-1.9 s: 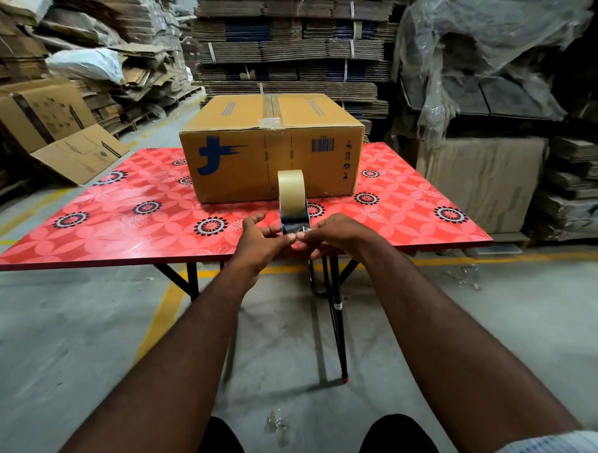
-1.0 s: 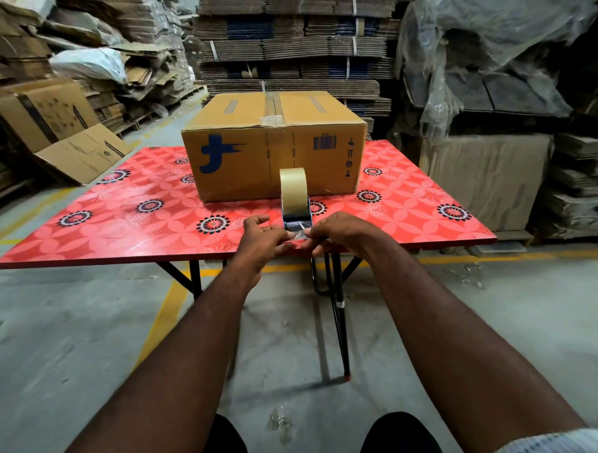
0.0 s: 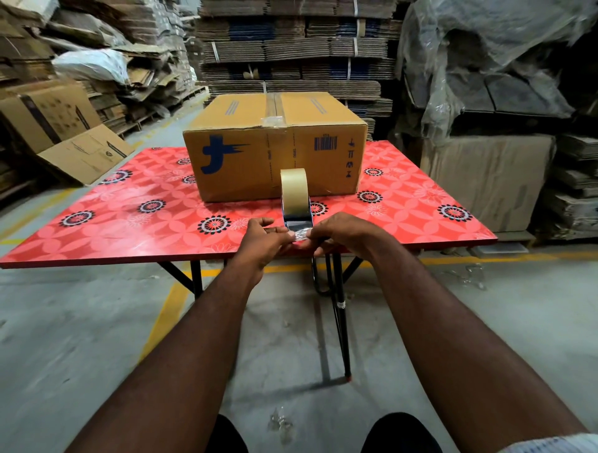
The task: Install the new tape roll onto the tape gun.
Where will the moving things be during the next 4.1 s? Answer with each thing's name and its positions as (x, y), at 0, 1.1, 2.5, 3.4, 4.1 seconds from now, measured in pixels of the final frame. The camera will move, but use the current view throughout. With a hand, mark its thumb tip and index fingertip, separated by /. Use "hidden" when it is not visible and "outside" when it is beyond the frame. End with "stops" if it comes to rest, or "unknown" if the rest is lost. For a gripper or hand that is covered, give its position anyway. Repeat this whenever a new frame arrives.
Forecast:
tape gun with tan tape roll: (296, 200) (295, 200) (295, 199) (296, 201) (341, 189)
left hand: (294, 237)/(275, 221) (295, 243)/(278, 225) (293, 236)/(279, 220) (290, 205)/(284, 194) (335, 192)/(331, 179)
right hand: (311, 236)/(308, 243) (311, 239)/(309, 247) (310, 239)/(310, 233) (294, 209)/(310, 196) (345, 206)/(348, 184)

